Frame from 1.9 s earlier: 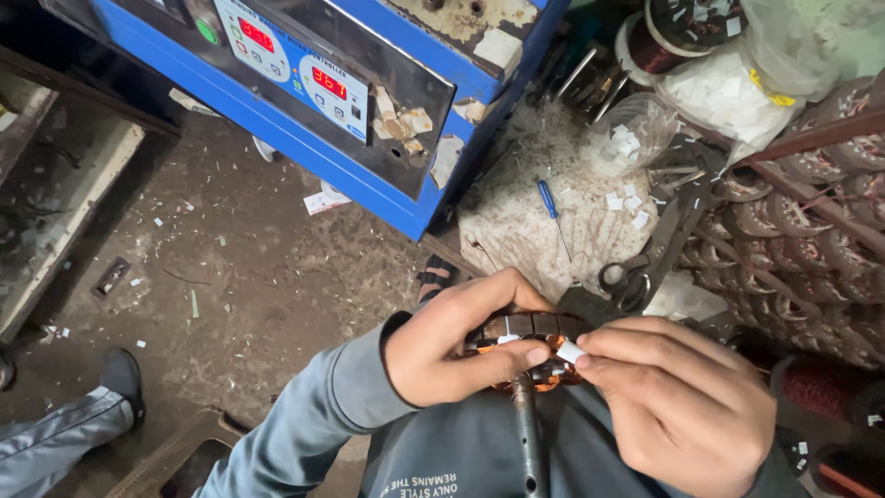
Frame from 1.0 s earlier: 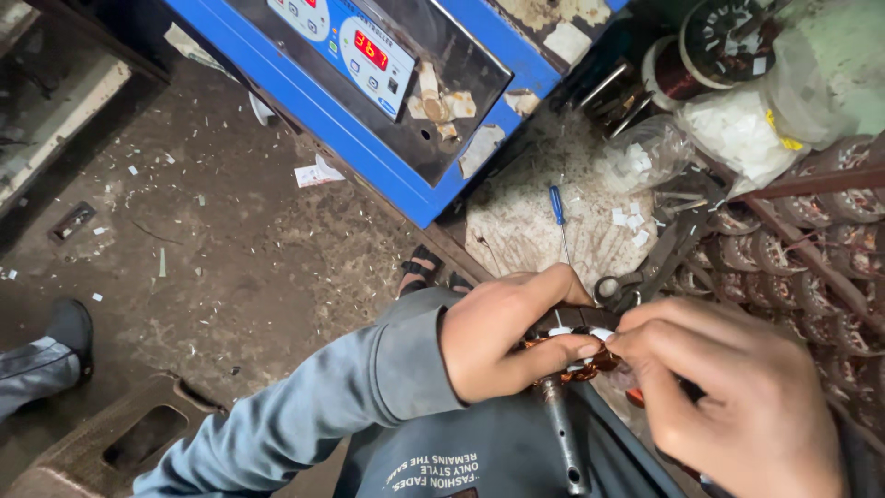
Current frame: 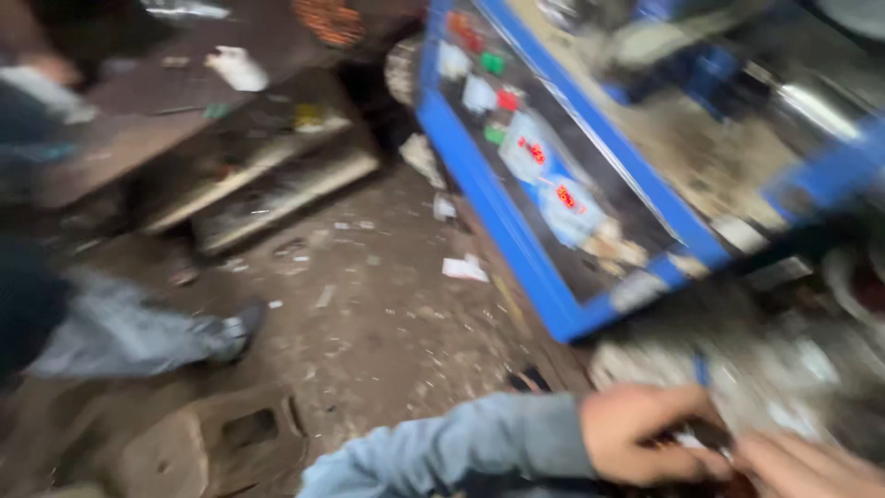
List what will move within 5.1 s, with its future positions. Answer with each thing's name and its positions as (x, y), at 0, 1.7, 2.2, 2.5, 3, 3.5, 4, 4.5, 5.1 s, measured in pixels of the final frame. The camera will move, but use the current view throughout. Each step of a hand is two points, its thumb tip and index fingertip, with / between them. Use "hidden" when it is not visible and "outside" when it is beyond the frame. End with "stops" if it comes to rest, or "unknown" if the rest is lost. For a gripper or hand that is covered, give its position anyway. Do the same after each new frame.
copper-wound fan stator with shaft: (691, 445) hidden (706, 452) (706, 454) (730, 494) (729, 494) (724, 475) (719, 474) (707, 475)
small white insulation paper piece: hidden hidden hidden (730, 458) outside outside outside outside outside
left hand: (705, 466)/(708, 438) (704, 403)/(718, 377) (719, 476)/(702, 419) (718, 488)/(704, 429) outside/(708, 470) outside/(711, 468) outside/(722, 453) outside/(732, 450) outside/(712, 455)
right hand: (759, 473)/(740, 421) (718, 354)/(701, 335) (757, 449)/(731, 419) (757, 494)/(740, 462) outside outside outside outside outside

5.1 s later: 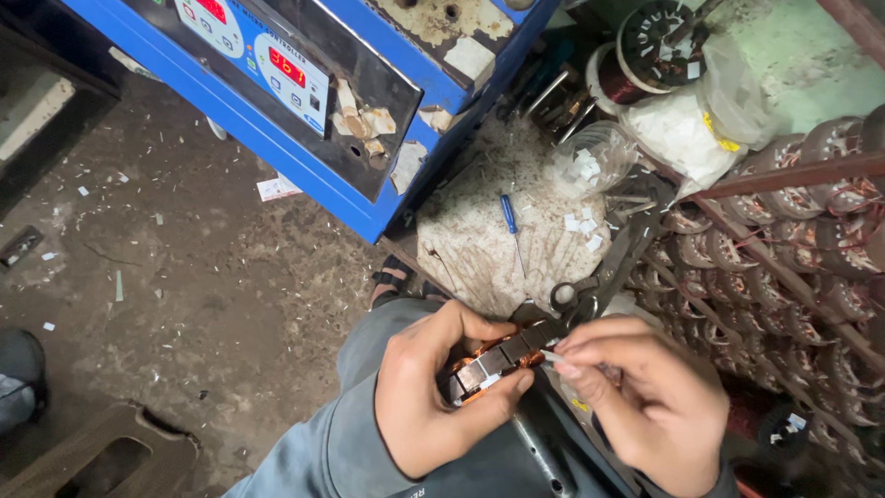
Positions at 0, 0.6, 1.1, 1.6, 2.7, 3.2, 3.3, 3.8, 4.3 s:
copper-wound fan stator with shaft: (503, 365) (499, 361) (498, 361) (501, 361) (520, 359) (505, 370) (505, 371) (496, 367) (451, 369)
small white insulation paper piece: (552, 357) (599, 331) (605, 331) (537, 358) (505, 355) (494, 383) (501, 388) (496, 269) (491, 295)
left hand: (521, 386)/(504, 342) (520, 380)/(497, 338) (524, 383)/(499, 337) (528, 381)/(506, 338) (533, 381)/(516, 335) (523, 401)/(525, 330) (523, 403)/(525, 335) (511, 395)/(500, 336) (461, 380)/(471, 326)
right hand: (575, 364)/(582, 350) (623, 340)/(606, 317) (633, 328)/(618, 324) (578, 354)/(587, 347) (572, 369)/(569, 358) (586, 364)/(572, 355) (587, 367)/(577, 357) (497, 260)/(495, 251) (517, 224)/(529, 221)

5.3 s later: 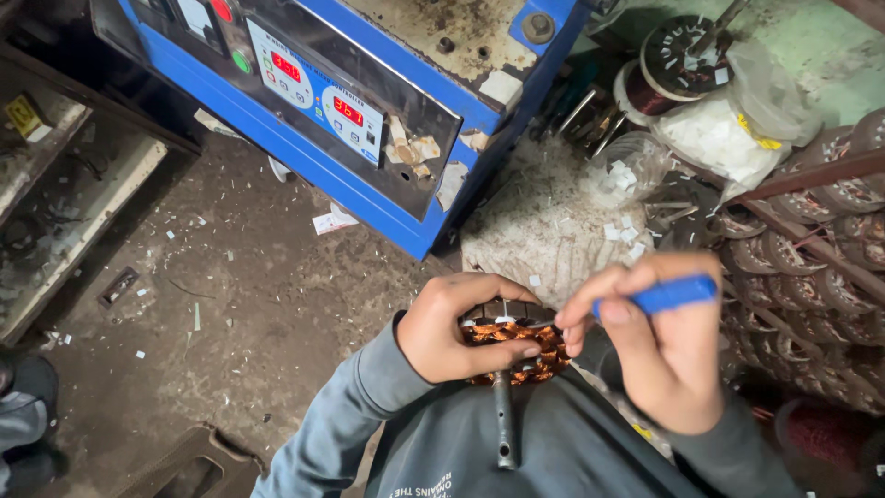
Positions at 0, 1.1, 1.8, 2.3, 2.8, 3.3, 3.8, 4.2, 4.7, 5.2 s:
copper-wound fan stator with shaft: (507, 344) (515, 347) (520, 341) (519, 327) (519, 330) (517, 332) (520, 334) (521, 338) (517, 338) (511, 341)
blue-handled screwdriver: (603, 307) (602, 283) (608, 264) (601, 249) (616, 303) (628, 331) (636, 334) (672, 303) (630, 333) (615, 362)
left hand: (524, 354)/(530, 307) (527, 360)/(538, 315) (533, 346)/(536, 299) (539, 323)/(512, 282) (541, 334)/(512, 290) (535, 339)/(513, 295) (531, 341)/(509, 300) (532, 344)/(505, 308) (530, 343)/(500, 309) (522, 343)/(489, 312)
right hand: (613, 304)/(637, 278) (629, 263)/(633, 254) (634, 224)/(629, 225) (626, 209)/(620, 208) (646, 279)/(649, 273) (658, 337)/(673, 312) (674, 341)/(681, 325) (711, 295)/(706, 285) (649, 324)/(663, 308) (618, 365)/(624, 351)

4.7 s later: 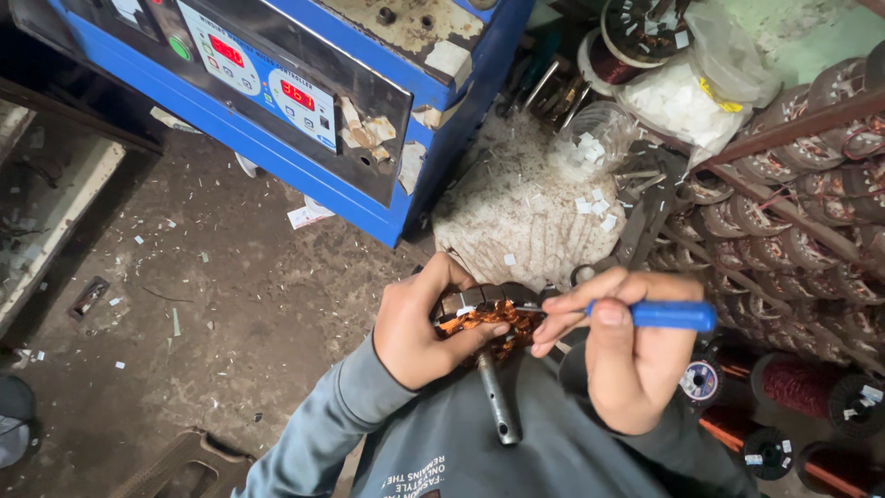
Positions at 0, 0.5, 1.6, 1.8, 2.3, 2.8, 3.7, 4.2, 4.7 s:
copper-wound fan stator with shaft: (485, 324) (480, 327) (469, 310) (468, 306) (473, 311) (472, 318) (484, 312) (492, 310) (504, 306)
small white insulation paper piece: (509, 259) (509, 259) (511, 259) (515, 264) (531, 289) (509, 310) (515, 299) (516, 298) (526, 297)
blue-handled screwdriver: (595, 311) (582, 342) (579, 224) stops
left hand: (499, 328)/(466, 295) (491, 328)/(456, 299) (457, 308)/(453, 280) (456, 304)/(453, 275) (473, 314)/(468, 289) (479, 325)/(474, 298) (500, 322)/(492, 294) (508, 323)/(500, 292) (515, 325)/(503, 286)
right hand: (613, 301)/(628, 284) (585, 345)/(590, 330) (512, 260)/(511, 254) (516, 259)/(514, 252) (545, 292)/(552, 283) (527, 308)/(529, 305) (536, 299)/(534, 294) (553, 302)/(533, 295) (542, 321)/(532, 306)

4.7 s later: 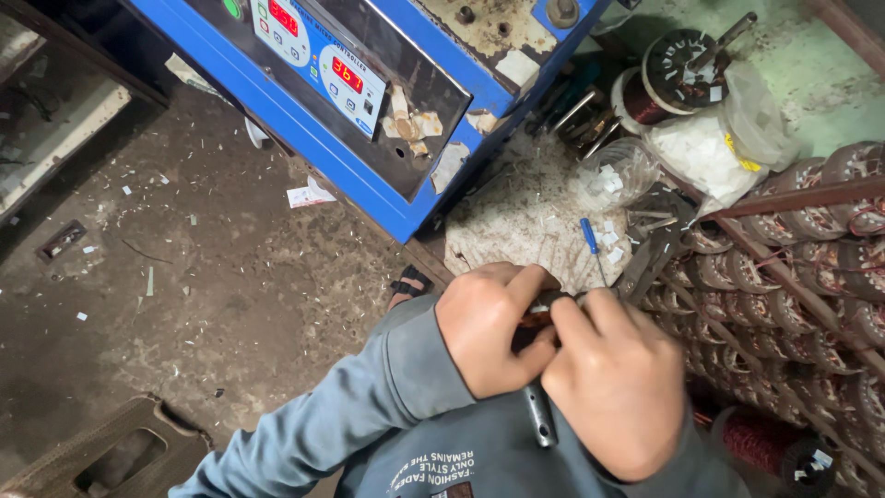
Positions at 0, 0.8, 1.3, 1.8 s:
right hand: (571, 339)/(564, 323) (592, 326)/(594, 314) (584, 335)/(588, 332) (590, 331)/(580, 321)

